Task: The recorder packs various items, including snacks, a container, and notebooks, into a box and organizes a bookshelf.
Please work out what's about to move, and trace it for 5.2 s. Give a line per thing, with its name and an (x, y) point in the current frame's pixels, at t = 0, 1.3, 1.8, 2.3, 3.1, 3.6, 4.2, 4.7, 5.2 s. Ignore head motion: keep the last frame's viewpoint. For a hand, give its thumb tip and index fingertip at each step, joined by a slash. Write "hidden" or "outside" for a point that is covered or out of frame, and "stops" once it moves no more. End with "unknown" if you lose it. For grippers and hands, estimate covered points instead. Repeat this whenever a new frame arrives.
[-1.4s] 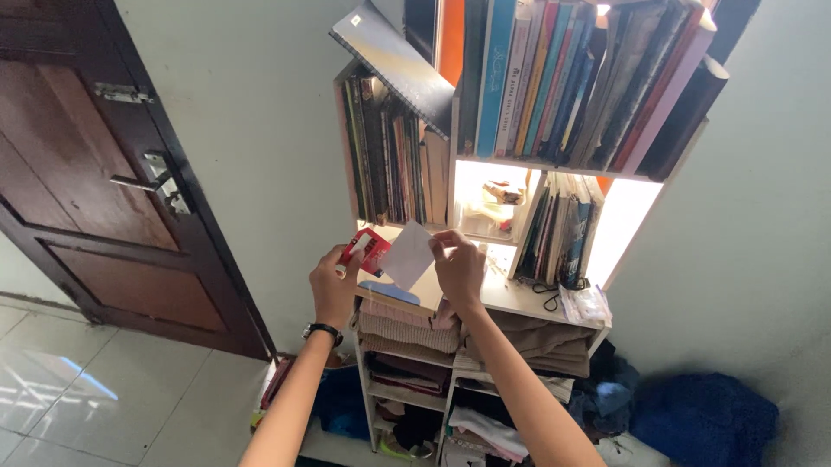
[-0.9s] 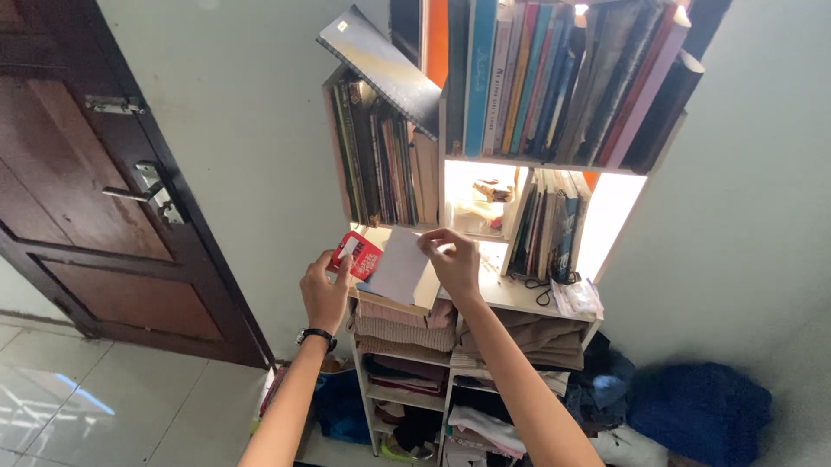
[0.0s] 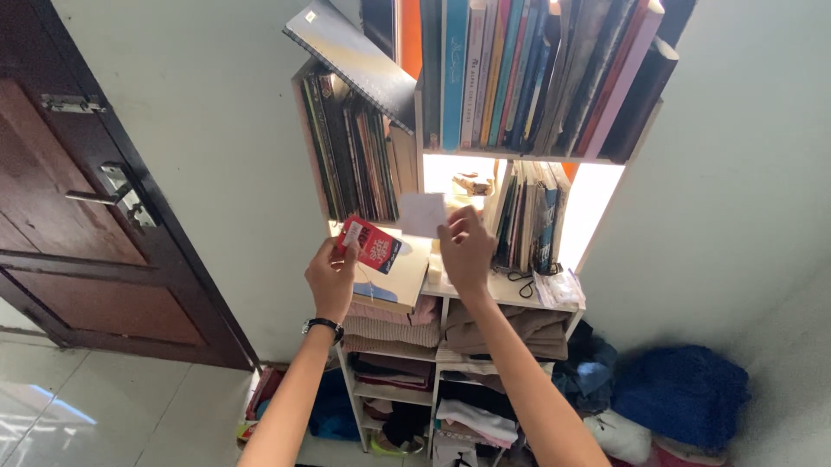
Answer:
red card tag: (370, 244) (380, 239) (398, 251) (398, 250) (404, 256) (388, 251) (325, 247) (272, 315) (271, 354)
white paper slip: (422, 214) (460, 187) (468, 187) (467, 189) (472, 191) (466, 188) hidden hidden hidden
left hand: (355, 243)/(350, 244) (369, 248)/(365, 241) (367, 258)/(373, 254) (368, 257)/(371, 255) (379, 259)/(373, 254) (364, 261)/(357, 254) (305, 263)/(303, 266) (223, 348)/(213, 336) (228, 350)/(224, 339)
right hand: (443, 224)/(448, 223) (476, 209)/(483, 209) (484, 210)/(492, 208) (481, 213)/(488, 213) (481, 217)/(482, 220) (454, 196)/(457, 198) (342, 249)/(355, 226) (282, 302)/(286, 301) (279, 325)/(274, 319)

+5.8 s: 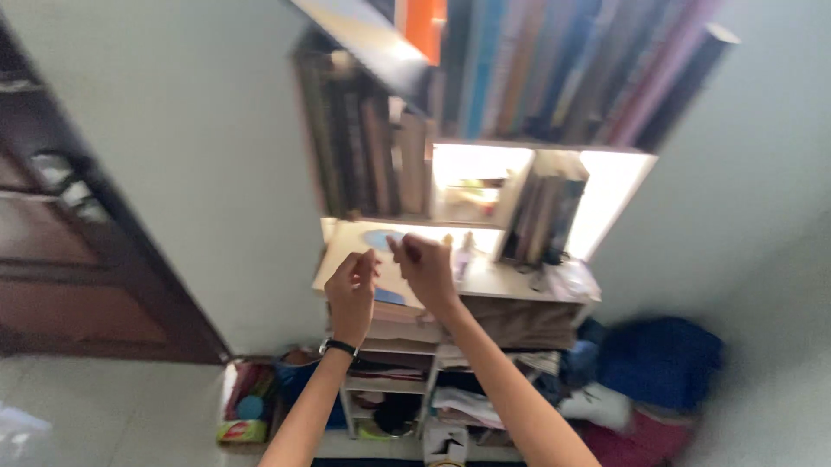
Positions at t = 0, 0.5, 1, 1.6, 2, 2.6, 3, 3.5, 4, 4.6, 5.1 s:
small plastic packet with colorful contents: (571, 280) (549, 273) (573, 262) (550, 265) (516, 268) (497, 265) (493, 281) (496, 272) (476, 231) (430, 173) (438, 173)
left hand: (374, 253)/(376, 266) (523, 279)/(520, 275) (533, 281)/(533, 276) (560, 271)/(551, 259) (518, 273)/(515, 272) (496, 259)/(498, 255) (496, 260)/(494, 258) (495, 255)/(475, 251) (477, 238)/(461, 226) (435, 185)/(424, 184) (441, 183)/(429, 183)
right hand: (389, 242)/(398, 262) (546, 270)/(560, 269) (594, 266)/(599, 270) (587, 248)/(579, 249) (547, 253)/(543, 248) (529, 256)/(525, 246) (512, 295)/(508, 273) (515, 270)/(508, 270) (493, 225)/(501, 215) (457, 184)/(440, 153) (470, 184)/(452, 152)

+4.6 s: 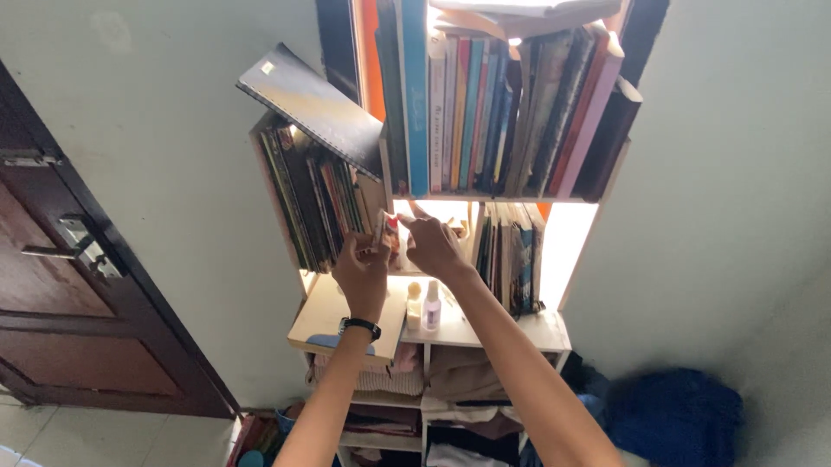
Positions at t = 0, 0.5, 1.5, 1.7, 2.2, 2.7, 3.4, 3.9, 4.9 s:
small plastic packet with colorful contents: (392, 231) (401, 230) (417, 231) (414, 224) (413, 226) hidden hidden hidden hidden
black eyelash curler: (517, 326) (517, 326) (517, 326) (517, 326) (517, 326) (517, 326) (517, 326) (517, 326) (555, 322)
left hand: (386, 244)/(376, 244) (392, 242)/(381, 243) (416, 240)/(412, 239) (406, 235)/(402, 227) (412, 222)/(399, 221) (401, 240)/(403, 227) (484, 293)/(473, 293) (483, 317)/(477, 314) (486, 335)/(485, 331)
right hand: (415, 241)/(399, 213) (428, 241)/(409, 212) (436, 244)/(422, 220) (441, 248)/(427, 219) (436, 256)/(421, 223) (443, 262)/(420, 237) (490, 273)/(499, 284) (515, 331)/(507, 314) (545, 327)/(547, 324)

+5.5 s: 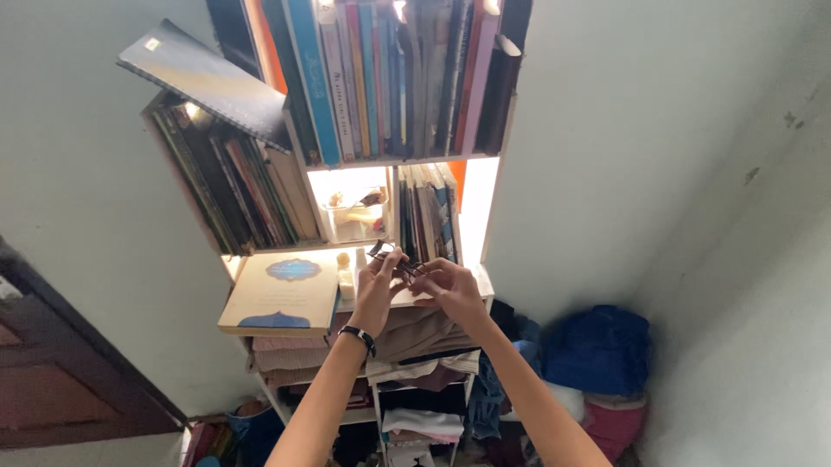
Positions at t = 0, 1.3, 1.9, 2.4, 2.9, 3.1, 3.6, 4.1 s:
black eyelash curler: (397, 263) (349, 260) (340, 264) (338, 264) (338, 253) (340, 251) (355, 255) (350, 259)
left hand: (397, 251)/(406, 261) (365, 271)/(366, 264) (356, 268)/(359, 253) (352, 270)/(355, 259) (344, 257)/(334, 233) (343, 256)/(329, 227) (337, 249)/(330, 235) (329, 253)/(333, 239)
right hand: (419, 279)/(417, 273) (355, 288)/(360, 283) (352, 283)/(369, 268) (355, 275)/(365, 272) (342, 280)/(351, 275) (350, 276)/(349, 277) (380, 259)/(363, 276) (381, 283)/(363, 279)

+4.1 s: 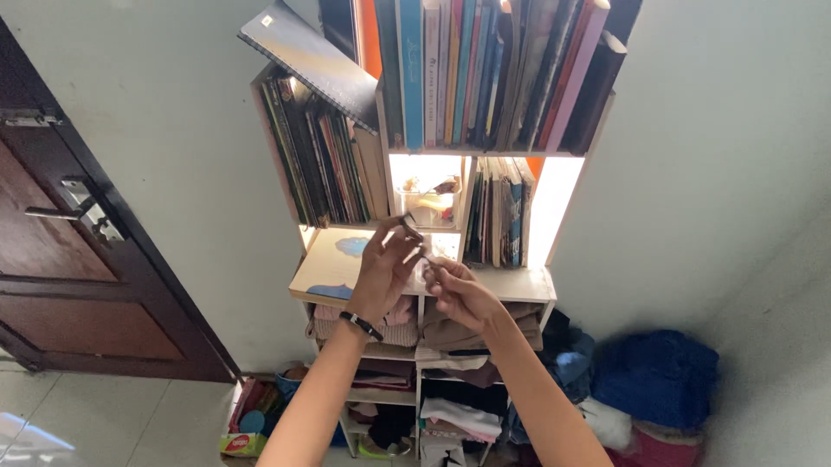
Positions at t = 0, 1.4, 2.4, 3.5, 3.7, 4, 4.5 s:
black eyelash curler: (421, 244) (416, 244) (421, 246) (424, 246) (428, 242) (433, 264) (430, 263)
right hand: (445, 272)/(429, 266) (413, 277)/(412, 283) (420, 265)/(415, 282) (425, 267)/(414, 284) (432, 265)/(425, 286) (426, 277)/(419, 279) (424, 282)/(415, 279)

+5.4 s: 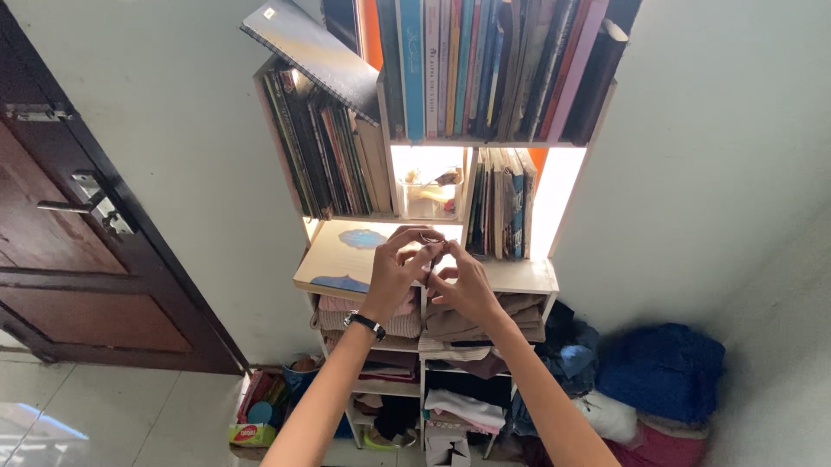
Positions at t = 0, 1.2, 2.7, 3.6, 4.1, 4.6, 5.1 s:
black eyelash curler: (430, 257) (412, 241) (445, 172) hidden hidden hidden hidden
left hand: (435, 245)/(441, 239) (415, 247)/(419, 237) (396, 237)/(401, 227) (426, 257)/(428, 248) (454, 280)/(454, 267) (523, 325)/(515, 309) (474, 403)/(464, 384)
right hand: (421, 271)/(432, 249) (422, 281)/(415, 264) (444, 169)/(444, 165) (461, 240)/(460, 228) (495, 283)/(493, 268) (570, 337)/(566, 321) (525, 403)/(520, 384)

